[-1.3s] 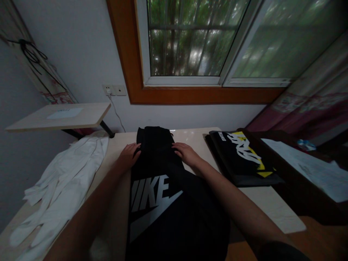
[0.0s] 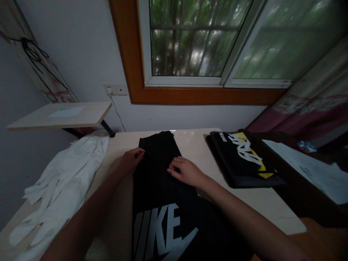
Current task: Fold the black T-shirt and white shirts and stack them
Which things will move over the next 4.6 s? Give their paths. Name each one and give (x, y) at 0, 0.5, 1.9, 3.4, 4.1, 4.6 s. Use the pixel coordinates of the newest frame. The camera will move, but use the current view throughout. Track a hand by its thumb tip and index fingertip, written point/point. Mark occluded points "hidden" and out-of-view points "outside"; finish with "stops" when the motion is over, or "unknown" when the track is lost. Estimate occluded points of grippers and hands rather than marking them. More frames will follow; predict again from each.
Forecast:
black Nike T-shirt: (170, 207) (169, 207) (165, 208) (159, 204) (154, 207) (154, 207)
left hand: (143, 153)/(145, 152) (145, 163)/(144, 164) (147, 151)/(145, 142) (141, 133)/(138, 126) (134, 138)/(132, 134) (135, 138)/(132, 134)
right hand: (169, 171)/(171, 171) (157, 177)/(157, 176) (141, 178)/(149, 175) (140, 158)/(140, 157) (128, 168)/(129, 166) (131, 175)/(129, 172)

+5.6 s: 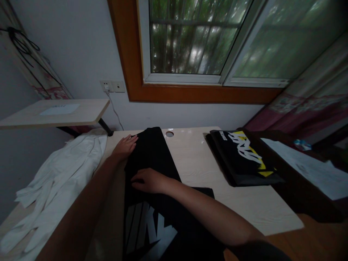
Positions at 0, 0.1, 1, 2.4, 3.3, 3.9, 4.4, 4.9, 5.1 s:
black Nike T-shirt: (155, 207) (155, 207) (164, 204) (166, 191) (166, 190) (164, 174) (159, 171) stops
left hand: (137, 147)/(140, 141) (137, 146)/(139, 140) (133, 165)/(135, 165) (142, 150)/(146, 147) (139, 181)/(145, 172) (140, 165)/(146, 158) (142, 165)/(144, 150) (137, 176)/(147, 171) (137, 179)/(146, 175)
right hand: (133, 186)/(129, 184) (134, 188)/(130, 186) (173, 170)/(167, 170) (176, 155)/(171, 148) (200, 173)/(197, 170) (191, 151)/(190, 144) (158, 173)/(152, 164) (160, 200)/(155, 186) (173, 202)/(170, 187)

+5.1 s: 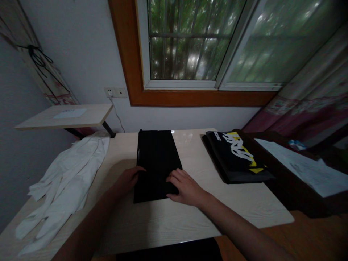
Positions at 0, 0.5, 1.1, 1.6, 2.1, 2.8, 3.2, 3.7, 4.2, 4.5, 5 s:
black Nike T-shirt: (158, 167) (159, 168) (159, 168) (159, 168) (158, 167) (159, 168) (159, 168) (159, 173) (160, 183) stops
left hand: (137, 176)/(145, 172) (142, 184)/(138, 187) (141, 196)/(138, 200) (136, 190)/(139, 189) (132, 189)/(137, 190) (134, 191)/(135, 195) (135, 181)/(140, 179) (136, 184)/(135, 190) (139, 193)/(131, 203) (137, 180)/(137, 182) (139, 178)/(140, 167)
right hand: (169, 196)/(167, 183) (183, 194)/(180, 189) (192, 193)/(189, 195) (185, 186)/(188, 191) (180, 183)/(184, 188) (182, 181)/(189, 188) (175, 168)/(172, 167) (175, 170)/(179, 175) (176, 169)/(176, 172) (174, 171)/(172, 169) (174, 171)/(172, 169)

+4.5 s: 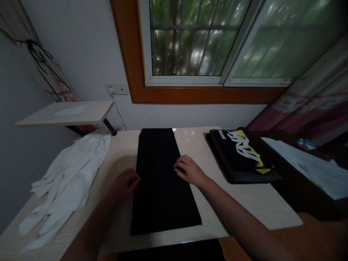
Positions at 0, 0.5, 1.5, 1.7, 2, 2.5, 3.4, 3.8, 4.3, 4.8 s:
black Nike T-shirt: (162, 183) (161, 183) (160, 183) (160, 183) (160, 183) (161, 195) (158, 196) stops
left hand: (139, 179)/(139, 181) (140, 176)/(141, 166) (136, 179)/(137, 178) (136, 177)/(137, 177) (138, 174)/(141, 176) (140, 178)/(134, 187) (142, 185)/(132, 195) (138, 176)/(141, 175) (140, 178)/(137, 184) (141, 184)/(136, 192)
right hand: (176, 170)/(174, 168) (176, 170)/(174, 168) (176, 170)/(174, 167) (175, 171)/(174, 167) (176, 169)/(174, 168) (179, 169)/(180, 174) (179, 167)/(178, 170) (177, 166)/(174, 165) (178, 166)/(175, 167) (178, 168)/(175, 170)

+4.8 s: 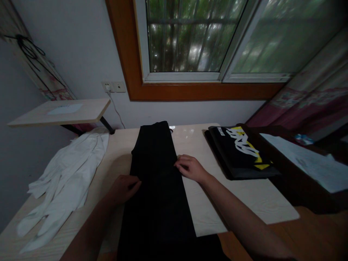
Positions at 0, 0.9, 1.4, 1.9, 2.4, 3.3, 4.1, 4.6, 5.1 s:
black Nike T-shirt: (156, 194) (156, 194) (156, 194) (158, 194) (159, 176) (157, 180) (155, 186) stops
left hand: (140, 183)/(135, 190) (126, 178)/(134, 174) (131, 186)/(140, 180) (133, 189)/(144, 186) (132, 173)/(135, 170) (132, 175)/(136, 172) (132, 167)/(131, 167) (130, 167)/(127, 158) (133, 164)/(135, 157)
right hand: (177, 166)/(174, 168) (181, 167)/(175, 166) (180, 179)/(172, 171) (176, 190)/(168, 189) (176, 160)/(173, 160) (179, 165)/(177, 167) (178, 159)/(178, 164) (178, 162)/(175, 150) (175, 159)/(171, 152)

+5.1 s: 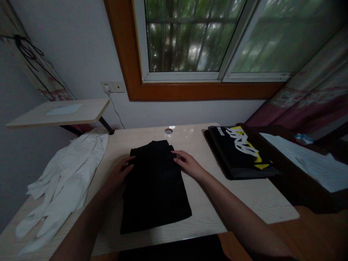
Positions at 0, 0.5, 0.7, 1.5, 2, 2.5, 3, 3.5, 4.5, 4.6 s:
black Nike T-shirt: (155, 186) (154, 186) (155, 186) (159, 195) (159, 189) (157, 186) (158, 186) (157, 186) (155, 185) (153, 181)
left hand: (133, 165)/(134, 157) (136, 152)/(135, 144) (134, 152)/(131, 144) (136, 158)/(135, 148) (135, 152)/(129, 143) (134, 152)/(127, 141) (135, 153)/(127, 141) (135, 153)/(137, 145) (139, 158)/(142, 150) (136, 156)/(139, 149)
right hand: (175, 160)/(171, 152) (170, 153)/(166, 148) (172, 153)/(168, 148) (172, 152)/(169, 151) (172, 150)/(169, 145) (171, 152)/(170, 141) (175, 151)/(171, 147) (173, 153)/(169, 146) (170, 155)/(167, 146) (170, 155)/(165, 148)

